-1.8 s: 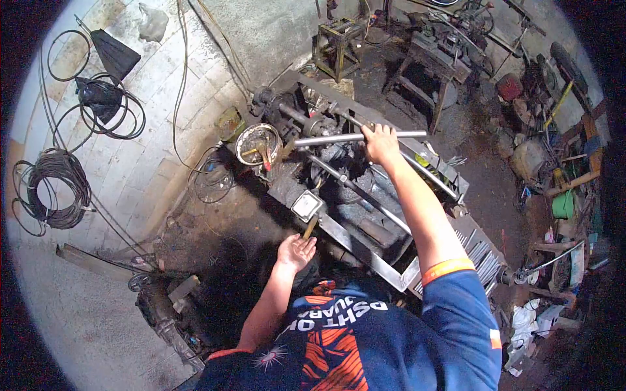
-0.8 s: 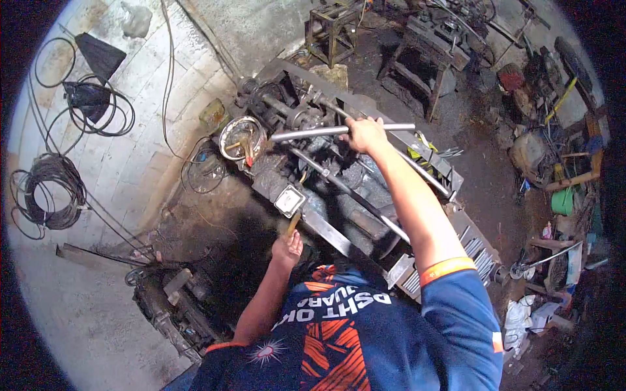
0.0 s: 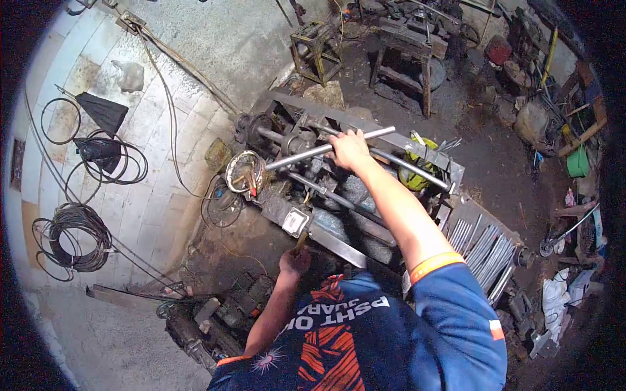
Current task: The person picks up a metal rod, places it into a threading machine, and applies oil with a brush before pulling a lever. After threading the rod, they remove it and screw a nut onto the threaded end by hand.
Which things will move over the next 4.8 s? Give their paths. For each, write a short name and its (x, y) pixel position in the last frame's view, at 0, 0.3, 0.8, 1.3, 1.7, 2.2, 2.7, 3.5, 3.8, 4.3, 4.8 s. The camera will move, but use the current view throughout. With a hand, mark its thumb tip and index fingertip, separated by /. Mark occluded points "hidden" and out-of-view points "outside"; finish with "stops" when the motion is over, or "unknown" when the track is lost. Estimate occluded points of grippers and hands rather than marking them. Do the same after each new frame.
left hand: (293, 250)/(301, 247) (294, 248)/(301, 242) (301, 242)/(306, 236) (304, 245)/(307, 241) (310, 218)/(312, 218) (320, 217)/(319, 216) (324, 216)/(325, 218) (324, 218)/(326, 217) (327, 215)/(329, 216) (331, 212)/(334, 214) (340, 219)/(340, 220)

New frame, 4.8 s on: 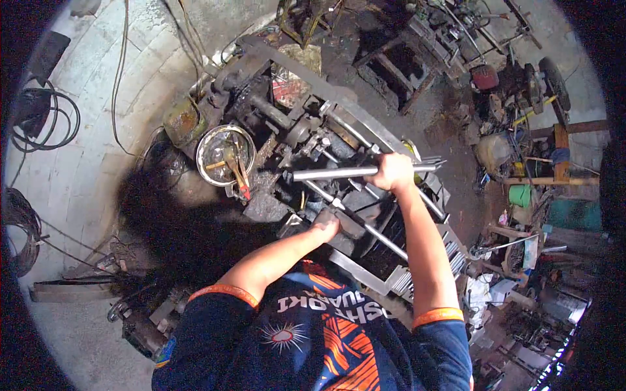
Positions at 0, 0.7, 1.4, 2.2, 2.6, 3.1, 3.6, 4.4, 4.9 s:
left hand: (335, 226)/(333, 226) (333, 223)/(332, 225) (335, 222)/(336, 223) (333, 223)/(330, 222) (332, 228)/(330, 228) (334, 227)/(334, 222) (333, 227)/(334, 222) (327, 246)/(332, 234) (325, 254)/(335, 237)

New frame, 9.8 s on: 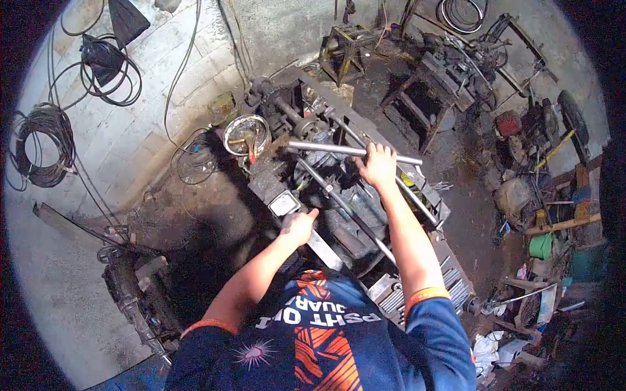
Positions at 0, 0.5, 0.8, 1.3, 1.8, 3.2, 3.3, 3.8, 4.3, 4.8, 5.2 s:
left hand: (312, 222)/(315, 213) (319, 211)/(313, 212) (322, 210)/(318, 214) (321, 211)/(318, 209) (311, 210)/(318, 206) (311, 211)/(320, 203) (311, 211)/(320, 203) (311, 211)/(320, 203) (311, 210)/(320, 202) (312, 211)/(320, 202) (312, 210)/(307, 201)
right hand: (356, 159)/(372, 148) (358, 159)/(370, 148) (357, 159)/(369, 147) (356, 158)/(369, 146) (358, 162)/(369, 155) stops

